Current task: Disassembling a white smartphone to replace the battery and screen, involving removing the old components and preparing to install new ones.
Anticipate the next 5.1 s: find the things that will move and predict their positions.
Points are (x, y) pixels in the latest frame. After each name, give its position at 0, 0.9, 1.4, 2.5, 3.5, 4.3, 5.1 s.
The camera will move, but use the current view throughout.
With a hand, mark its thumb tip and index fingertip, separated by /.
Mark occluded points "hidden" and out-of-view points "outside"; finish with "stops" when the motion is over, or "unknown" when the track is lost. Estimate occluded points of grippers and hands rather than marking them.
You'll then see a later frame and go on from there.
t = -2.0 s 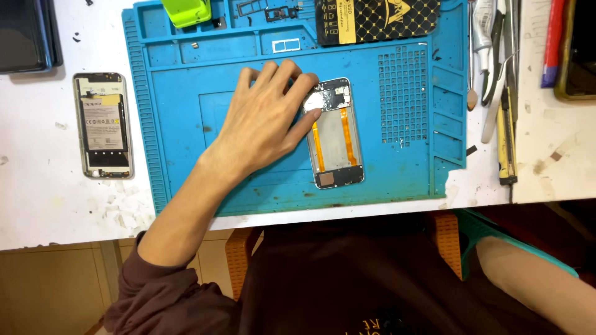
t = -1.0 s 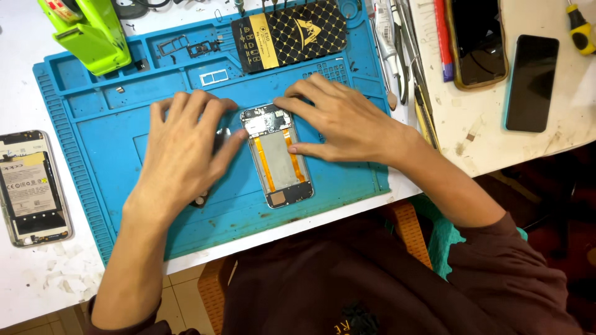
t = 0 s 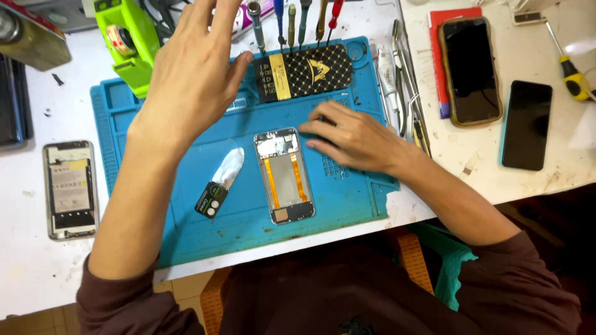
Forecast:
gray-teal precision screwdriver: (257, 27) (258, 24) (260, 16) (249, 12) (281, 147) (287, 147) (249, 130)
left hand: (247, 50)/outside (263, 46)/(255, 45) (264, 38)/(254, 37) (256, 34)/(233, 29) (273, 153)/(282, 143) (277, 154)/(287, 143) (240, 134)/(245, 125)
right hand: (312, 139)/(303, 130) (309, 147)/(301, 137) (308, 147)/(298, 137) (306, 153)/(297, 133) (305, 147)/(293, 142) (307, 143)/(296, 140) (303, 104)/(301, 102)

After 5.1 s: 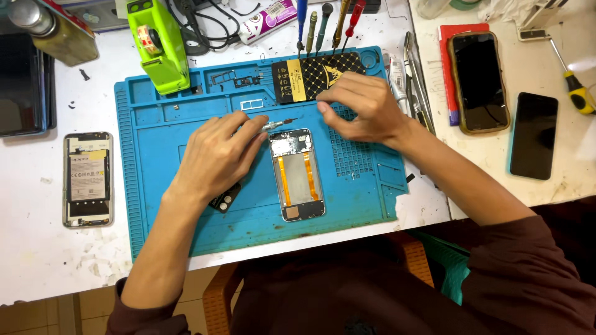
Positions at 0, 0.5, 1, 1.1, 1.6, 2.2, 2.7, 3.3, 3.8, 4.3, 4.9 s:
gray-teal precision screwdriver: (272, 126) (259, 125) (264, 148) (264, 145) (267, 145) hidden hidden hidden hidden hidden hidden
left hand: (259, 131)/(264, 123) (249, 132)/(250, 124) (267, 152)/(271, 141) (266, 150)/(271, 141) (265, 146)/(265, 143) (301, 129)/(279, 134) (300, 128)/(279, 134) (301, 132)/(307, 138) (314, 126)/(321, 130) (301, 126)/(318, 123) (306, 120)/(315, 112)
right hand: (320, 106)/(318, 104) (305, 159)/(301, 130) (308, 162)/(303, 143) (308, 159)/(303, 141) (311, 151)/(305, 132) (309, 155)/(310, 129) (313, 156)/(314, 126) (318, 168)/(323, 143) (317, 170)/(322, 146) (322, 203)/(329, 161) (319, 207)/(327, 160)

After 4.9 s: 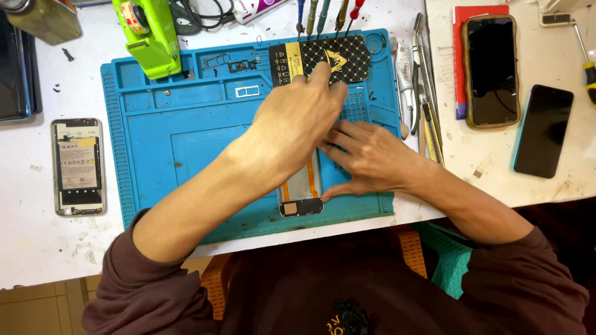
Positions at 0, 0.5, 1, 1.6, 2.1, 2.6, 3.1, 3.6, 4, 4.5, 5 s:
gray-teal precision screwdriver: hidden hidden hidden hidden hidden hidden hidden (281, 112) (277, 99) (286, 102) (283, 99)
left hand: (305, 108)/(315, 100) (289, 112)/(316, 99) (289, 110)/(315, 94) (286, 107)/(311, 89) (277, 102)/(307, 88) (293, 106)/(308, 98) (286, 112)/(314, 92) (278, 116)/(277, 111) (264, 102)/(263, 109) (272, 104)/(273, 114) (270, 101)/(271, 109)
right hand: (317, 200)/(327, 151) (312, 217)/(326, 157) (313, 211)/(326, 155) (313, 209)/(323, 152) (311, 209)/(323, 151) (312, 209)/(328, 157) (314, 210)/(331, 158) (315, 190)/(337, 156) (315, 214)/(323, 181) (314, 212)/(324, 183) (315, 205)/(327, 179)

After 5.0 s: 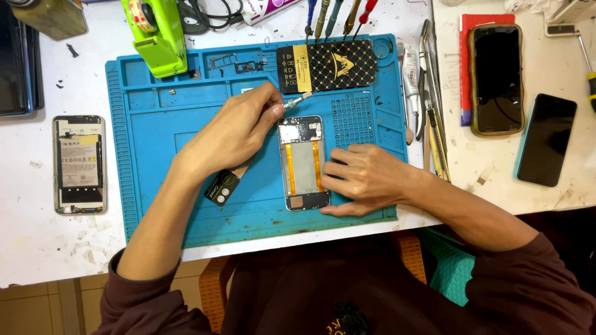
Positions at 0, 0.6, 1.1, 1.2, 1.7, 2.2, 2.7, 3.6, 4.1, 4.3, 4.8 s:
gray-teal precision screwdriver: (292, 103) (280, 117) (281, 116) (281, 117) (281, 115) (280, 116) (291, 120) hidden hidden hidden hidden
left hand: (279, 105)/(280, 113) (268, 111)/(267, 116) (270, 110)/(268, 114) (271, 111)/(269, 113) (271, 109)/(269, 110) (269, 110)/(269, 111) (282, 106)/(287, 118) (304, 116)/(321, 110) (295, 114)/(312, 106) (290, 108)/(300, 101) (296, 117)/(311, 108)
right hand: (320, 210)/(332, 184) (319, 147)/(317, 116) (319, 136)/(320, 113) (320, 130)/(321, 111) (318, 121)/(324, 111) (318, 118)/(321, 118) (319, 155)/(312, 128) (319, 155)/(320, 133) stops

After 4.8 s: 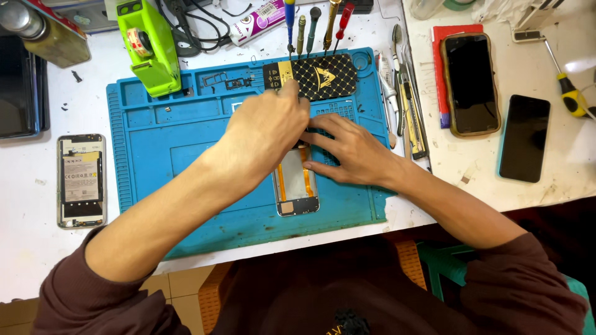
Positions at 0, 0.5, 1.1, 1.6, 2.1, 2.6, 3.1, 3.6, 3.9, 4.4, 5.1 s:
gray-teal precision screwdriver: hidden hidden (272, 124) (273, 139) (274, 142) (257, 126) (270, 124) hidden hidden hidden hidden
left hand: (280, 125)/(295, 116) (273, 120)/(289, 107) (258, 121)/(259, 124) (270, 140)/(269, 137) (271, 144)/(268, 140) (247, 125)/(243, 129) (262, 118)/(261, 125) (276, 113)/(288, 110) (270, 112)/(274, 104) (271, 122)/(276, 112) (276, 110)/(282, 100)
right hand: (305, 163)/(302, 141) (304, 163)/(300, 140) (309, 154)/(300, 134) (310, 143)/(305, 144) (307, 146)/(295, 142) (305, 148)/(302, 128) stops

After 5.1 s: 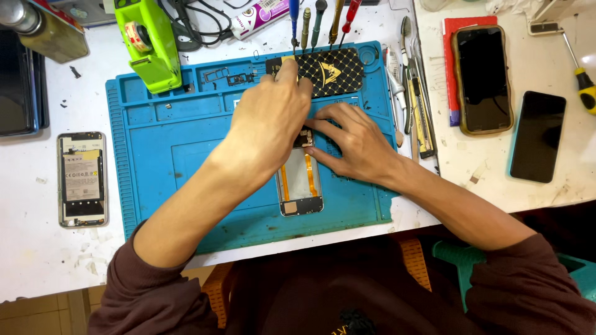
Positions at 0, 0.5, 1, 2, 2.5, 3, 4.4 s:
left hand: (279, 109)/(285, 98) (263, 122)/(287, 96) (262, 126)/(289, 109) (252, 128)/(249, 122) (254, 136)/(251, 128) (242, 123)/(238, 119) (259, 121)/(266, 121)

